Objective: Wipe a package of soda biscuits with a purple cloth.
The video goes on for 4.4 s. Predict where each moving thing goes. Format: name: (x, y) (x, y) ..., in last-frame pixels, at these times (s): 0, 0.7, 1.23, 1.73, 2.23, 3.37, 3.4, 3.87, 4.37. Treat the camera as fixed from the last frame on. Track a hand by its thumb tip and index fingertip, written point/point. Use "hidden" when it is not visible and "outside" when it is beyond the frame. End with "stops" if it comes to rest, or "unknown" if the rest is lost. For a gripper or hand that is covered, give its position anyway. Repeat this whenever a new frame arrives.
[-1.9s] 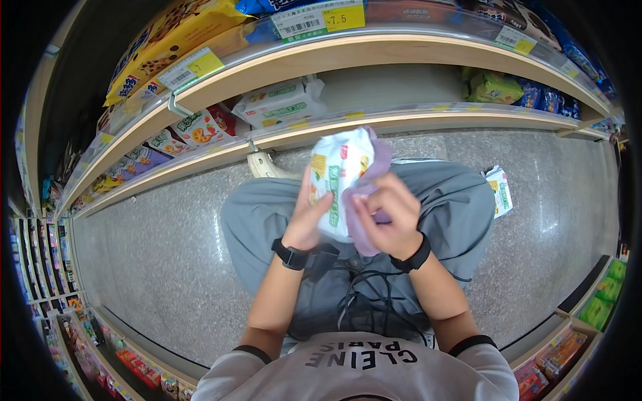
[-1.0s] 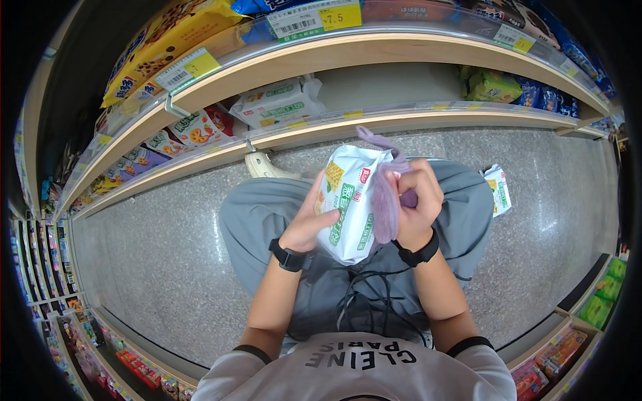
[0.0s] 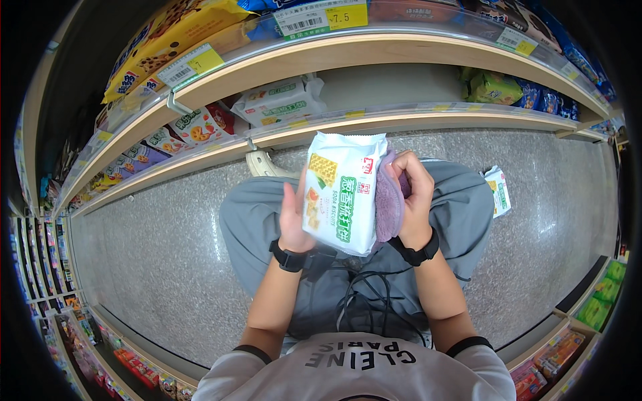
left hand: (284, 184)/(316, 162) (283, 186)/(312, 167) (279, 194)/(312, 177) stops
right hand: (384, 169)/(397, 177) (377, 177)/(386, 181) (373, 176)/(377, 184) stops

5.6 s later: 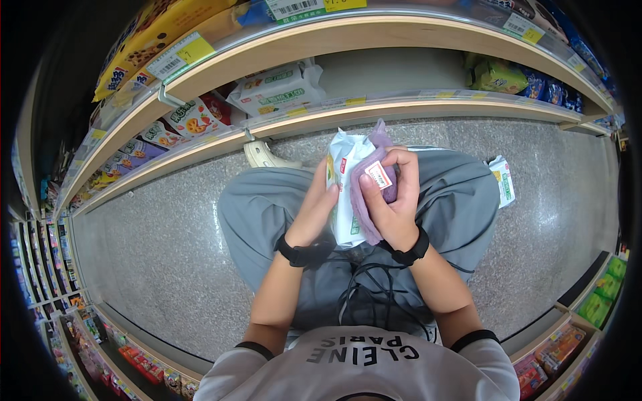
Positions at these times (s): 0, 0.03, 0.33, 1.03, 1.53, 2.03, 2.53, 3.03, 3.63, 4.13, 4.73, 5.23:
white soda biscuit package: (345, 186) (344, 187) (340, 190) (338, 190) (315, 174) (305, 171) (291, 170) (282, 170) (304, 170) stops
purple cloth: (369, 183) (368, 184) (365, 186) (370, 187) (364, 178) (356, 179) (353, 180) (350, 185) (358, 187) (360, 184) (365, 189) (357, 189)
left hand: (340, 184)/(328, 152) (342, 188)/(330, 153) (351, 212)/(343, 165) (334, 199)/(345, 178) (296, 186)/(322, 161) (272, 180)/(302, 154) (255, 179)/(298, 140) (244, 187)/(282, 140) (290, 190)/(315, 161) (296, 195)/(317, 162) (294, 198)/(311, 160) (289, 172)/(311, 153)
right hand: (367, 175)/(385, 162) (366, 175)/(382, 163) (362, 176)/(377, 167) (367, 171)/(382, 171) (339, 201)/(348, 197) (329, 213)/(341, 208) (332, 211)/(344, 207) (322, 221)/(330, 216) (346, 207)/(358, 205) (353, 194)/(365, 196) (364, 168)/(375, 170) (355, 174)/(365, 172)

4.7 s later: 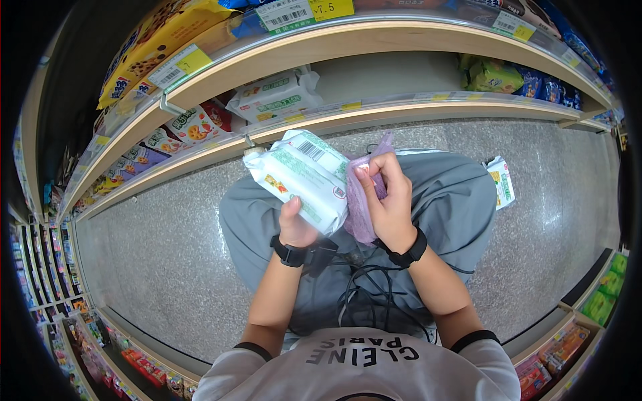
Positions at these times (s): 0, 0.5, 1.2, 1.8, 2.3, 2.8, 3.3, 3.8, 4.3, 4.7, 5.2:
left hand: (294, 201)/(311, 164) (288, 176)/(311, 157) (290, 172)/(313, 156) (292, 172)/(314, 159) unknown
right hand: (361, 171)/(372, 173) (352, 178)/(363, 176) (350, 178)/(359, 175) stops

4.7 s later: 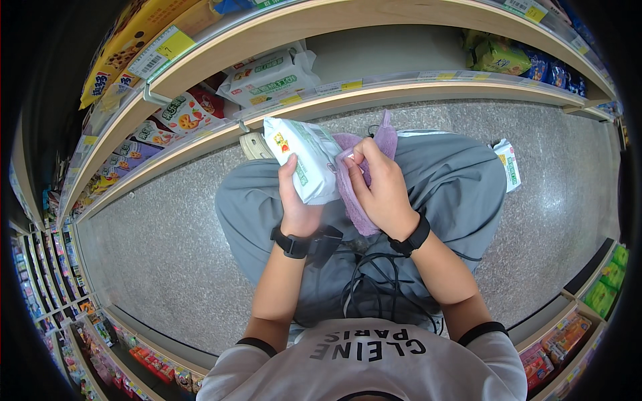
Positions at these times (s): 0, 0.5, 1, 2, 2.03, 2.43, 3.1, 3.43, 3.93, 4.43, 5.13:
white soda biscuit package: (304, 158) (303, 159) (326, 171) (348, 202) (347, 201) (313, 167) (298, 160) (294, 156) (280, 163) (298, 160) (291, 155)
purple cloth: (354, 178) (354, 179) (367, 180) (390, 175) (388, 176) (359, 181) (356, 178) (356, 178) (349, 183) (361, 190) (353, 189)
left hand: (287, 156)/(314, 141) (286, 156)/(313, 141) (314, 183)/(337, 160) (340, 221)/(360, 187) (340, 219)/(359, 186) (292, 185)/(321, 152) (266, 166)/(304, 134) (264, 167)/(296, 135) (260, 197)/(284, 142) (291, 204)/(304, 148) (287, 197)/(302, 149)
right hand: (352, 163)/(360, 158) (352, 164)/(359, 159) (360, 158)/(371, 155) (385, 145)/(397, 147) (384, 148)/(395, 150) (353, 167)/(363, 167) (349, 167)/(359, 167) (348, 167)/(357, 162) (342, 178)/(350, 156) (351, 164)/(360, 146) (362, 157)/(364, 141)

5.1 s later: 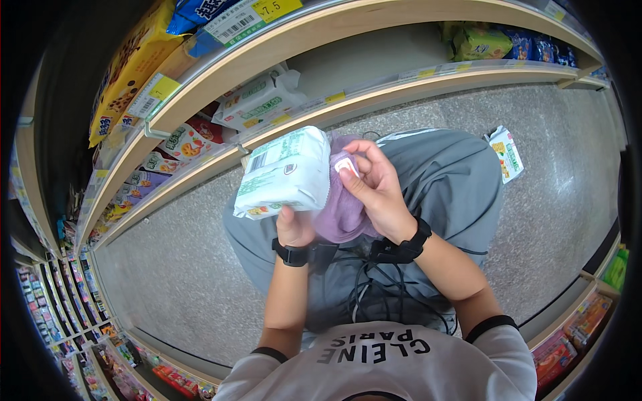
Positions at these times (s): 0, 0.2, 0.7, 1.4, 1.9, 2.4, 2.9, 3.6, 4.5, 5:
white soda biscuit package: (285, 172) (292, 174) (296, 177) (283, 179) (297, 177) (308, 190) (298, 180) (274, 166) (290, 166) (294, 166)
purple cloth: (342, 197) (357, 196) (367, 188) (376, 178) (362, 201) (377, 209) (361, 201) (334, 198) (330, 205) (332, 203)
left hand: (283, 212)/(296, 165) (293, 216)/(298, 165) (306, 219)/(304, 171) (294, 222)/(293, 173) (313, 219)/(305, 174) (333, 234)/(323, 184) (301, 223)/(301, 172) (249, 196)/(277, 151) (266, 190)/(303, 151) (275, 191)/(301, 153)
right hand: (347, 167)/(348, 151) (353, 162)/(346, 150) (374, 150)/(361, 137) (382, 144)/(375, 128) (349, 174)/(345, 161) (358, 167)/(361, 168) (355, 155)/(359, 147) (331, 189)/(335, 168) (328, 201)/(331, 173) (334, 190)/(337, 168)

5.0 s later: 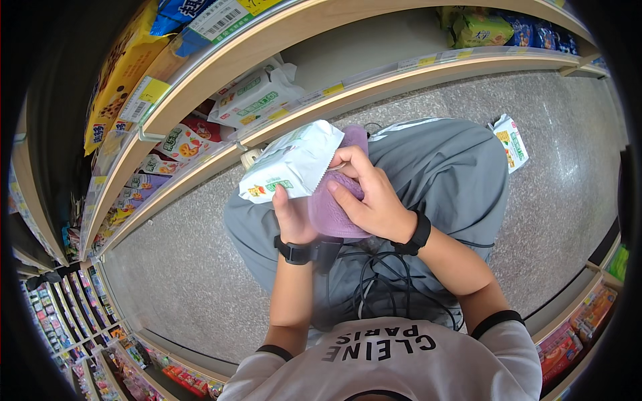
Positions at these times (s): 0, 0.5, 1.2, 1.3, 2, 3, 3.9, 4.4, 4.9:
white soda biscuit package: (292, 162) (297, 165) (297, 176) (295, 175) (291, 172) (294, 168) (291, 168) (288, 166) (294, 168)
purple cloth: (333, 198) (355, 187) (378, 191) (375, 191) (356, 202) (355, 201) stops
left hand: (274, 189)/(300, 148) (284, 200)/(298, 150) (300, 218)/(303, 163) (301, 221)/(303, 164) (300, 216)/(301, 163) (301, 206)/(308, 159) (296, 202)/(302, 156) (296, 200)/(303, 157) (308, 204)/(310, 159)
right hand: (334, 185)/(337, 162) (351, 162)/(350, 150) (360, 149)/(348, 146) (358, 151)/(346, 147) (344, 182)/(345, 165) (347, 178)/(350, 165) (342, 182)/(343, 168) (337, 183)/(340, 169) (345, 177)/(347, 166)

